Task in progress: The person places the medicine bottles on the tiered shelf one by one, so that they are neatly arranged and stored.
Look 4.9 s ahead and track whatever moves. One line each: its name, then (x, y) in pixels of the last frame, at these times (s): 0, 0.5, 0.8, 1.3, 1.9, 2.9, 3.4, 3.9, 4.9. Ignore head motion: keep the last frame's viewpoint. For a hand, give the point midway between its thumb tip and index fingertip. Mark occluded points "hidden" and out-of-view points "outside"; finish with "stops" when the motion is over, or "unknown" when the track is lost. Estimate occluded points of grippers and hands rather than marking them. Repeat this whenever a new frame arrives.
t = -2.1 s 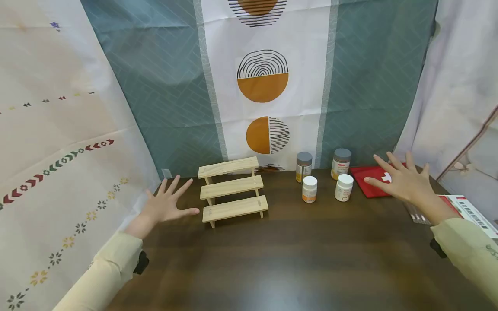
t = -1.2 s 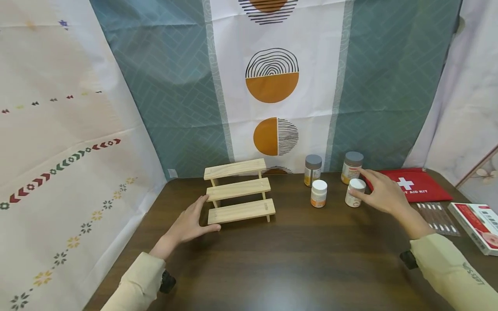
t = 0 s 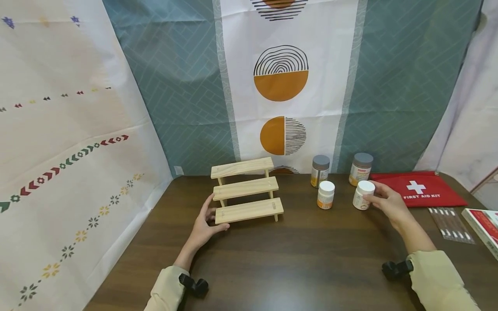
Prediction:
white pill bottle with white and orange label: (363, 195) (363, 195) (363, 193) (361, 183) (343, 156) (283, 141) (252, 146) (234, 151) (224, 160)
right hand: (365, 187) (365, 187) (366, 184) (366, 172) (345, 145) (283, 131) (250, 138) (232, 143) (222, 152)

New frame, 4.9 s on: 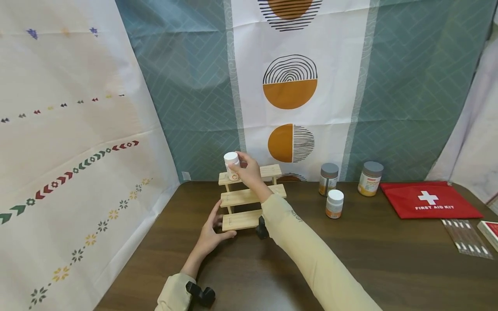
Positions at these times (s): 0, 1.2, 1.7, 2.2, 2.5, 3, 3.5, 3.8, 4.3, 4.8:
right hand: (230, 158) (260, 163) (283, 166) (312, 170) (329, 172) (333, 183) (330, 195) (330, 198) (331, 198) (329, 194)

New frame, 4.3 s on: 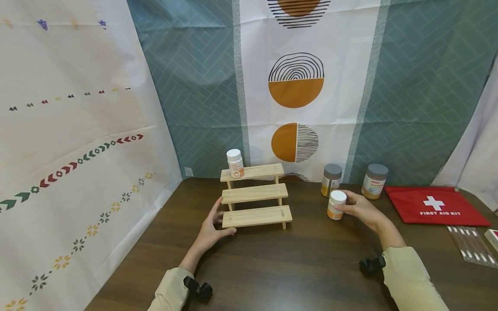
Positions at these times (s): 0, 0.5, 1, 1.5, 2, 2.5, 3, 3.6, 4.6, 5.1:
white pill bottle with orange-banded label: (336, 206) (333, 203) (328, 196) (316, 180) (296, 158) (276, 156) (266, 159) stops
right hand: (334, 199) (331, 195) (326, 188) (315, 172) (297, 149) (275, 145) (264, 148) (261, 154) (284, 149) (306, 149)

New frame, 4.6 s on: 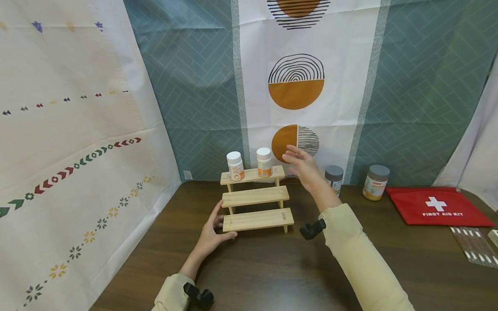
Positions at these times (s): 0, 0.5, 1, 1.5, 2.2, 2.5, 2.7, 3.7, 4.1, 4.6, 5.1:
large gray-capped medicine bottle: (376, 182) (376, 182) (376, 182) (376, 182) (376, 182) (376, 182) (378, 183) (380, 183) (378, 183) (381, 175) (373, 161)
right hand: (284, 151) (307, 151) (340, 157) (370, 158) (385, 166) (384, 169) (382, 170) (382, 174) (381, 175) (385, 167) (379, 153)

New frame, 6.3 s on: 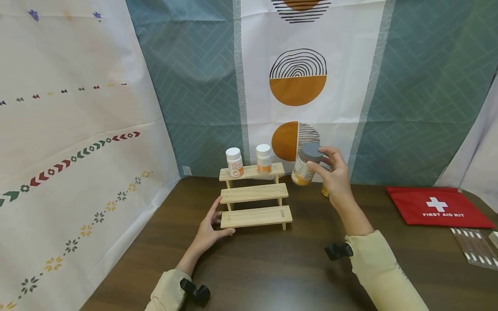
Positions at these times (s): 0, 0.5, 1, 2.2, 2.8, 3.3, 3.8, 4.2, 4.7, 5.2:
large gray-capped medicine bottle: (307, 164) (267, 170) (245, 177) (237, 181) stops
slimmer gray-capped bottle with dark label: (325, 191) (325, 191) (325, 191) (325, 191) (325, 191) (325, 191) (325, 191) (325, 191) (330, 181) (332, 180)
right hand: (312, 156) (270, 161) (247, 168) (235, 171) (263, 176) (288, 168) (328, 161) (339, 165) (334, 169) (335, 171)

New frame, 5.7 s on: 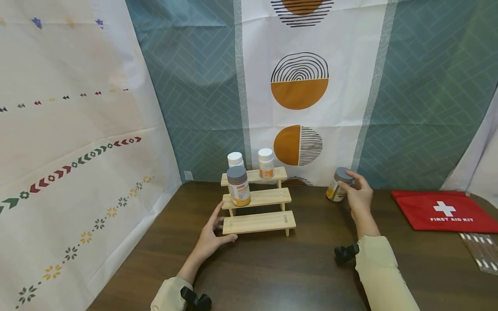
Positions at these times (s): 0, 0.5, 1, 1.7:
slimmer gray-capped bottle with dark label: (339, 185) (340, 177) (330, 166) (289, 174)
right hand: (343, 175) (345, 166) (335, 157) (292, 167)

